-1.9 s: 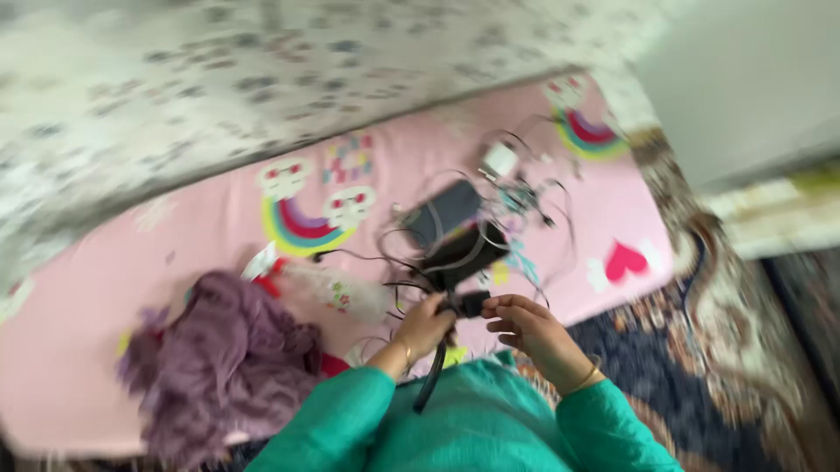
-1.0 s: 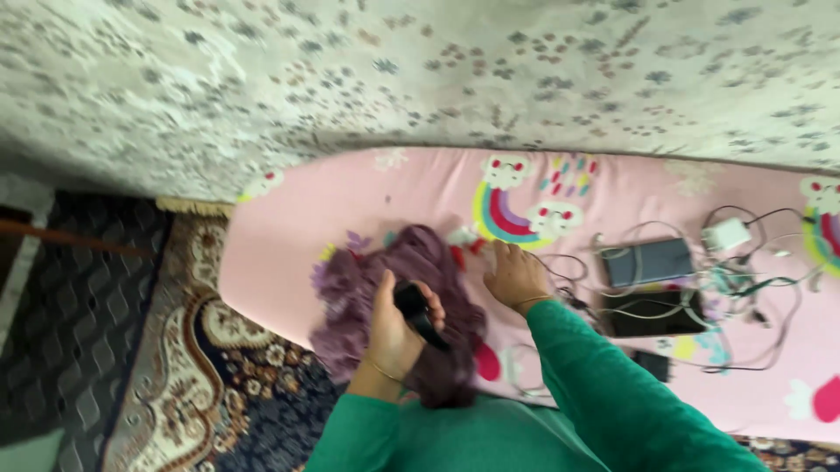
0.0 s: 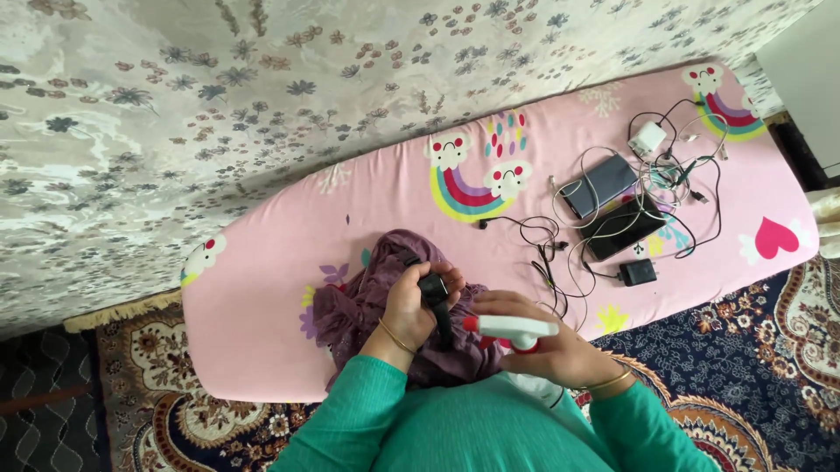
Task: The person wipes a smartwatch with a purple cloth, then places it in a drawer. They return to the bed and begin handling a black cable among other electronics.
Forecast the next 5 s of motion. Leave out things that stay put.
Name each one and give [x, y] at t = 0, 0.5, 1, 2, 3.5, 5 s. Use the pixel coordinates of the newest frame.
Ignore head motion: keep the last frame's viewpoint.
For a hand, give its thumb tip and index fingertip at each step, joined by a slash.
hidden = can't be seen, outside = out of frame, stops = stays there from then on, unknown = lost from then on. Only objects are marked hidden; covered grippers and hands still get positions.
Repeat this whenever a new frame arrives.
black smartwatch: [433, 288] [435, 290] [430, 282] [431, 254] [461, 261] [441, 298]
purple cloth: [391, 308] [391, 308] [391, 308] [389, 289] [399, 311] [453, 305]
clear spray bottle with red and white nozzle: [532, 361] [539, 364] [541, 331] [556, 285] stops
left hand: [425, 265]/[444, 269] [425, 264]/[449, 267] [422, 262]/[447, 263] [407, 243]/[462, 222] [469, 268]/[499, 253] [369, 205]/[393, 239]
right hand: [503, 366]/[472, 323] [492, 348]/[483, 304] [473, 325]/[475, 314] [465, 274]/[466, 234] [469, 296]/[468, 274] [466, 342]/[464, 282]

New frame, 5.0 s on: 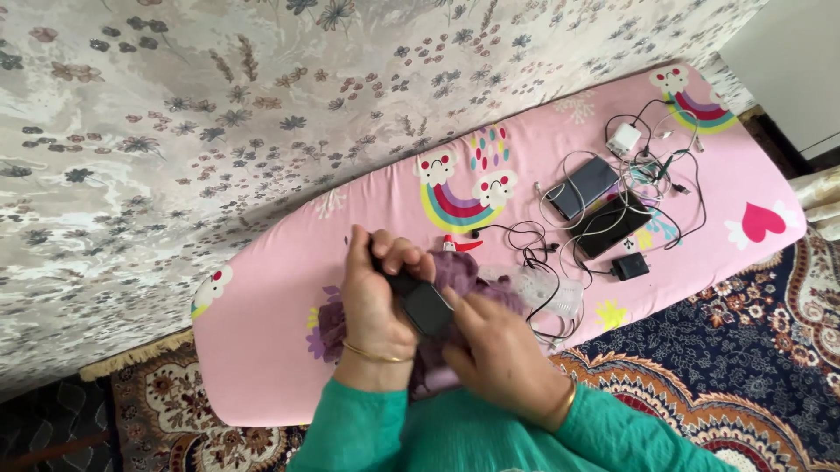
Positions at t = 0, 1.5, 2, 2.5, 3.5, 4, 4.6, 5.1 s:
black smartwatch: [427, 308] [453, 319] [462, 328] [471, 333] stops
purple cloth: [440, 315] [472, 318] [382, 319] stops
left hand: [352, 227]/[376, 256] [379, 226]/[405, 262] [406, 222]/[431, 261] [418, 223]/[443, 265] stops
right hand: [454, 349]/[447, 291] [509, 325]/[480, 314] [489, 344]/[476, 335] [487, 338]/[482, 337] [493, 349]/[477, 340] [477, 354]/[474, 341] [496, 326]/[488, 340] [500, 338]/[473, 338]

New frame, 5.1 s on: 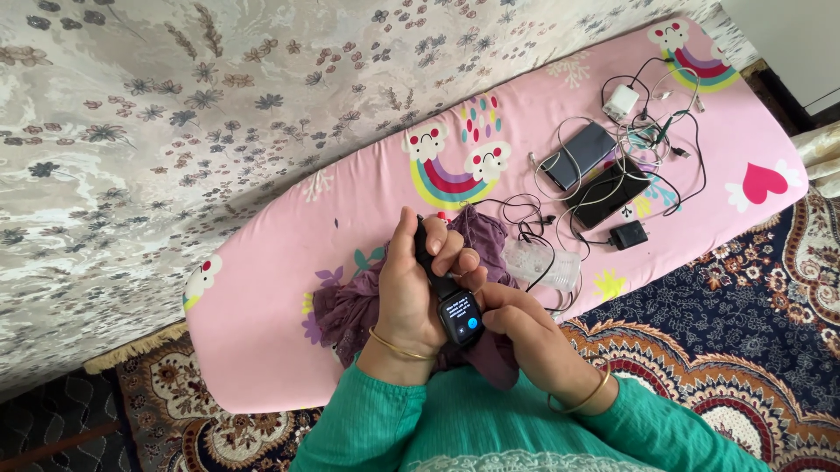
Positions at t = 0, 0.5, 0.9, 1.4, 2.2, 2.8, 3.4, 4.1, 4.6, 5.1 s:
black smartwatch: [461, 316] [460, 316] [460, 316] [460, 315] [462, 313] [451, 299] [457, 302] [575, 226] [512, 251] [513, 261]
purple cloth: [365, 311] [365, 311] [365, 311] [365, 311] [365, 311] [365, 311] [365, 311] [436, 287] [428, 292] [424, 287]
left hand: [402, 208]/[431, 249] [401, 207]/[430, 249] [401, 207]/[430, 249] [400, 206]/[430, 249] [398, 207]/[430, 248] [362, 220]/[400, 247] [372, 217]/[417, 240] [479, 323]/[492, 315] [427, 253]/[483, 243] [432, 253]/[469, 249]
right hand: [493, 319]/[465, 320] [486, 322]/[472, 323] [494, 306]/[467, 315] [478, 326]/[466, 320] [491, 305]/[482, 319] [452, 337]/[468, 282] [450, 339]/[453, 295] [563, 233]/[555, 221] [499, 277]/[495, 250] [503, 281]/[503, 255]

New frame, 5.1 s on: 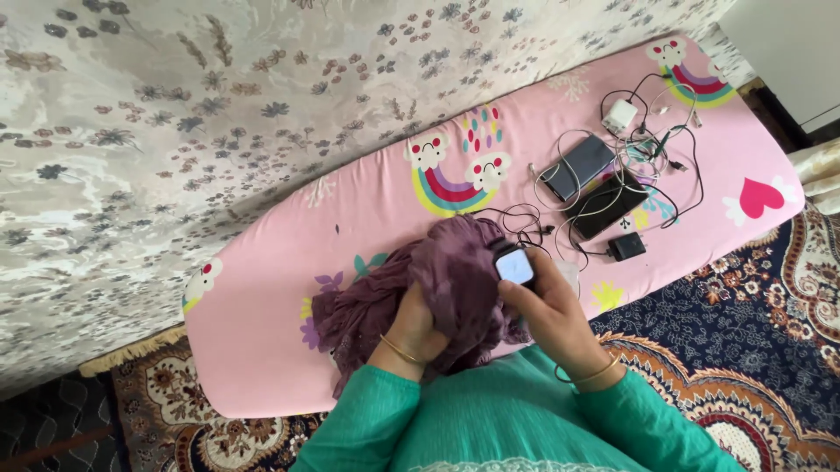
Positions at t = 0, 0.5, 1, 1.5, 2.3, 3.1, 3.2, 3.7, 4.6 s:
black smartwatch: [514, 266] [479, 296] [461, 309] [460, 309] [492, 287] [470, 285] [439, 239] [525, 270] [526, 291]
purple cloth: [427, 288] [401, 298] [412, 296] [416, 292] [407, 288] [404, 298] [403, 299] [417, 297] [421, 300]
left hand: [435, 257]/[471, 254] [455, 270]/[465, 271] [413, 257]/[425, 267] [399, 257]/[412, 272] [319, 246]/[337, 238] [449, 278]/[459, 274] [439, 278]/[449, 270] [502, 318]/[499, 305] [509, 313]/[498, 316]
right hand: [504, 285]/[504, 260] [473, 318]/[476, 285] [460, 333]/[477, 319] [461, 336]/[480, 321] [480, 307]/[502, 266] [493, 318]/[477, 266] [511, 301]/[501, 267] [512, 281]/[492, 288] [564, 251]/[537, 253]

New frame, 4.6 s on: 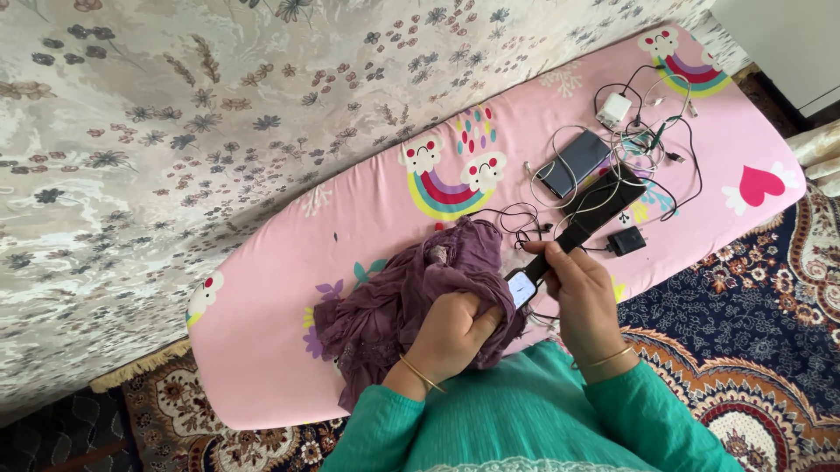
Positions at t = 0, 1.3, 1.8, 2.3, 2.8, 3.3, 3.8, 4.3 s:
black smartwatch: [520, 288] [565, 258] [591, 237] [527, 278] [537, 267] [545, 250] [530, 270] [527, 269]
left hand: [503, 311]/[492, 315] [477, 312]/[471, 312] [487, 318]/[469, 248] [508, 278]/[509, 280] [513, 292]/[506, 297] [521, 307]/[529, 278] [497, 279]/[499, 302] [506, 286]/[514, 289]
right hand: [555, 247]/[529, 249] [613, 224]/[591, 231] [638, 190]/[607, 202] [547, 249]/[526, 254] [534, 257]/[521, 253] stops

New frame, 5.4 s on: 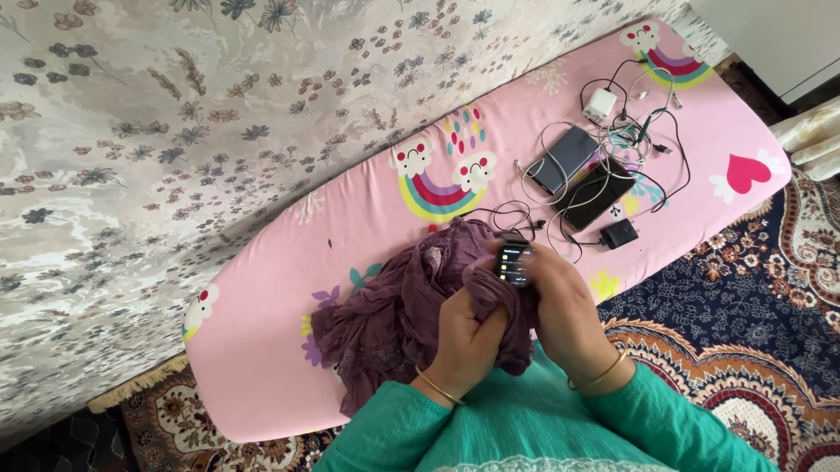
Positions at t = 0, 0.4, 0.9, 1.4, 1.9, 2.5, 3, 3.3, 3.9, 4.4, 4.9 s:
black smartwatch: [513, 264] [515, 263] [516, 262] [514, 266] [508, 266] [510, 272] [502, 265] [495, 258] [499, 250] [503, 250] [498, 270]
left hand: [503, 303]/[513, 302] [501, 310]/[510, 311] [505, 308]/[512, 311] [507, 308]/[516, 306] [497, 300]/[509, 285] [524, 307]/[520, 290] [515, 294]/[502, 282] [500, 287]/[505, 293] [501, 293]/[502, 289] [493, 290]/[496, 283] [468, 274]/[475, 293]
right hand: [521, 269]/[491, 246] [533, 265]/[493, 243] [534, 288]/[494, 243] [529, 264]/[491, 250] [542, 263]/[485, 248] [540, 250]/[488, 251] [518, 266]/[485, 255] [515, 272]/[483, 264] [511, 262]/[499, 259] [511, 260]/[498, 265] [506, 266]/[500, 282]

